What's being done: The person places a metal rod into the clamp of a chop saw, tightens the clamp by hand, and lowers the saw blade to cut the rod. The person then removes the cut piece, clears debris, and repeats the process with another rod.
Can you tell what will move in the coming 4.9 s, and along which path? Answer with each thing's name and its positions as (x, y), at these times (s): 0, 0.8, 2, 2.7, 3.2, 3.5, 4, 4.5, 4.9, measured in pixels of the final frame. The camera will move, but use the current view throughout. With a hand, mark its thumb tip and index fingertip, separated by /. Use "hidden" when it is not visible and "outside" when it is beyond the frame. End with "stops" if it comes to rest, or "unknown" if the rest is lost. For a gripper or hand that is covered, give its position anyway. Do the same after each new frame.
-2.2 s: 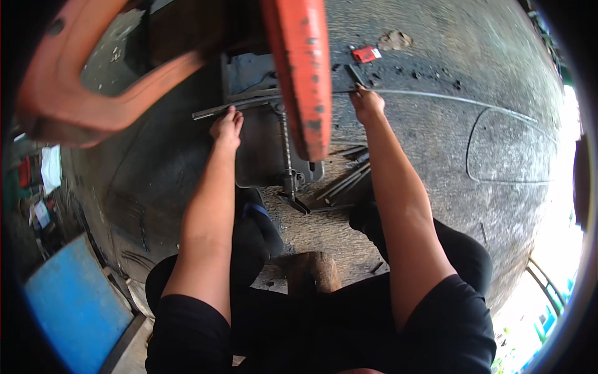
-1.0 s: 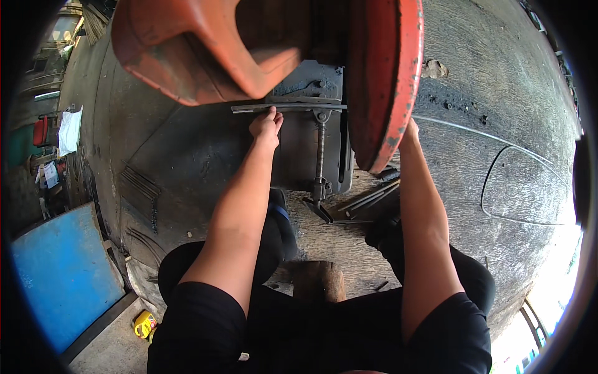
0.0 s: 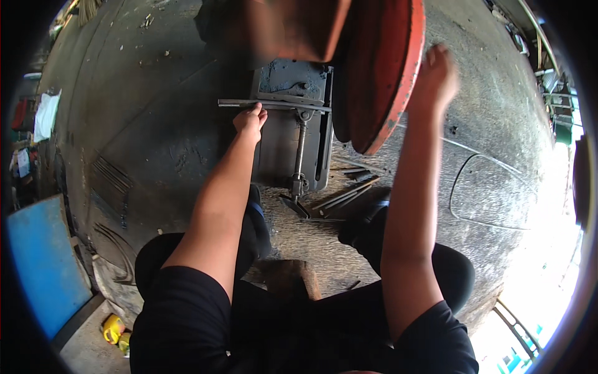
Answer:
long bent metal rod: (450, 141) (487, 172) (477, 184) hidden hidden hidden (475, 179) stops
orange chop saw head: (341, 51) (333, 103) (308, 122) (305, 125) (299, 125) (299, 125) (302, 123) (305, 122) (295, 125)
left hand: (265, 103)/(263, 105) (276, 98)/(273, 101) stops
right hand: (436, 56)/(446, 46) (380, 99)/(424, 61) (388, 143)/(418, 110) (374, 145)/(415, 108) (380, 141)/(414, 102) (379, 148)/(413, 106) unknown

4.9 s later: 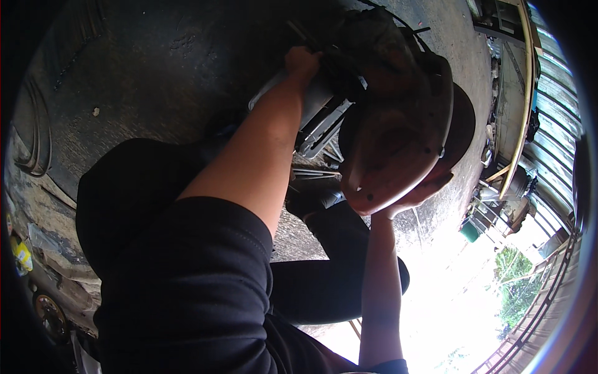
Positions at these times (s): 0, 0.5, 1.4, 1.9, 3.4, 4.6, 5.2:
long bent metal rod: (417, 219) (417, 220) (417, 220) (399, 182) (405, 184) stops
short straight metal rod: (318, 50) (317, 50) (311, 48) hidden hidden (285, 133) (285, 133)
orange chop saw head: (404, 129) (404, 130) (401, 134) (422, 146) (436, 156) (407, 125) (409, 140)
left hand: (323, 57)/(312, 58) (321, 56)/(311, 57) (319, 54)/(310, 57) (331, 56)/(327, 42) (413, 190)/(441, 156) (265, 113)/(258, 126) (268, 145)/(268, 140)
right hand: (425, 181)/(444, 167) (423, 177)/(442, 167) (419, 176)/(437, 173) (404, 162)/(444, 171) (405, 166)/(441, 165) (406, 157)/(443, 165) unknown

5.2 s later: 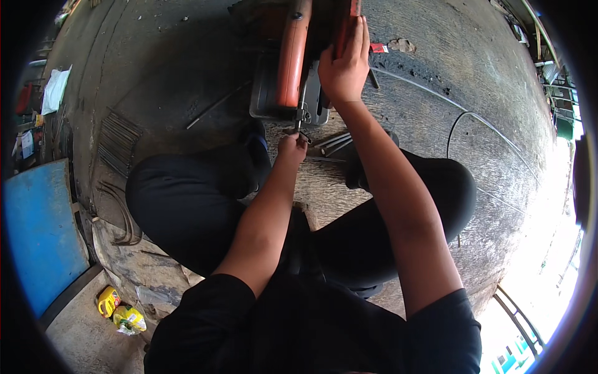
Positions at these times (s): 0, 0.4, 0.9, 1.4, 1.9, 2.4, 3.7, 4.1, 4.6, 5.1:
orange chop saw head: (320, 39) (328, 43) (320, 41) (322, 44) (325, 51) hidden hidden (323, 46) (324, 46) (317, 45)
left hand: (299, 137)/(299, 134) (306, 137)/(307, 135) (289, 136)/(296, 136) (305, 135)/(304, 133) (309, 140)/(312, 141) (276, 142)/(288, 138) (287, 130)/(293, 130) (292, 131)/(298, 133) (301, 135)/(301, 133) (295, 134)/(306, 134)

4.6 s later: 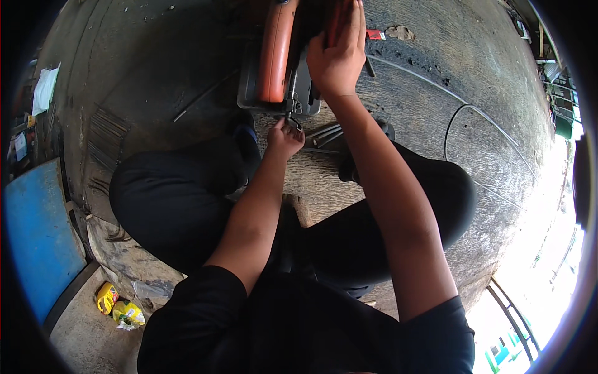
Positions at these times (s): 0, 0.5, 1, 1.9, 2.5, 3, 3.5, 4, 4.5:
orange chop saw head: (302, 30) (293, 29) (299, 33) (296, 12) stops
clamp screw with metal T-handle: (292, 122) (282, 121) (286, 122) (277, 122) (298, 117) (295, 120) (292, 124) (286, 123) (282, 121)
left hand: (285, 124)/(285, 122) (279, 124)/(290, 122) (269, 129)/(281, 125) (270, 119)/(271, 120) (281, 104)/(290, 107) (266, 119)/(270, 119) (255, 117)/(262, 118) (254, 118)/(272, 116) (282, 125)/(263, 124)
right hand: (326, 35)/outside (319, 33)/outside (325, 35)/outside (317, 107)/(315, 109) (322, 112)/(319, 116) (317, 123)/(319, 124) (316, 123)/(310, 125) (304, 119)/(301, 123) (303, 124)/(297, 128)

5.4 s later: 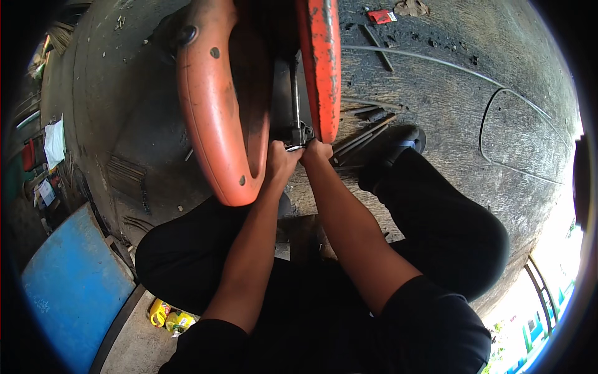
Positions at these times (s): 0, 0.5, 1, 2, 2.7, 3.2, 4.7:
orange chop saw head: (257, 61) (257, 61) (270, 34) outside outside (270, 4) (282, 32)
clamp screw with metal T-handle: (295, 148) (295, 170) stops
left hand: (306, 150)/(289, 148) (266, 119)/(252, 120) (262, 43)/(256, 63) outside outside outside (232, 69)/(228, 52)
right hand: (320, 140)/(316, 141) (375, 97)/(380, 99) (305, 29)/outside unknown

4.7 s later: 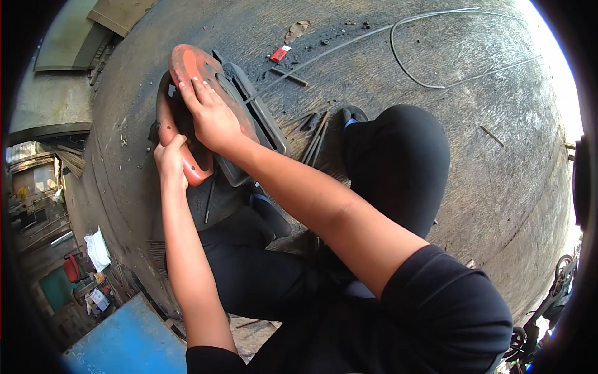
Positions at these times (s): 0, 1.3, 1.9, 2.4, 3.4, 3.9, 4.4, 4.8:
left hand: (184, 134)/(181, 129) (193, 142)/(188, 133) stops
right hand: (198, 117)/(186, 83) (206, 121)/(194, 93) (206, 121)/(195, 94) unknown

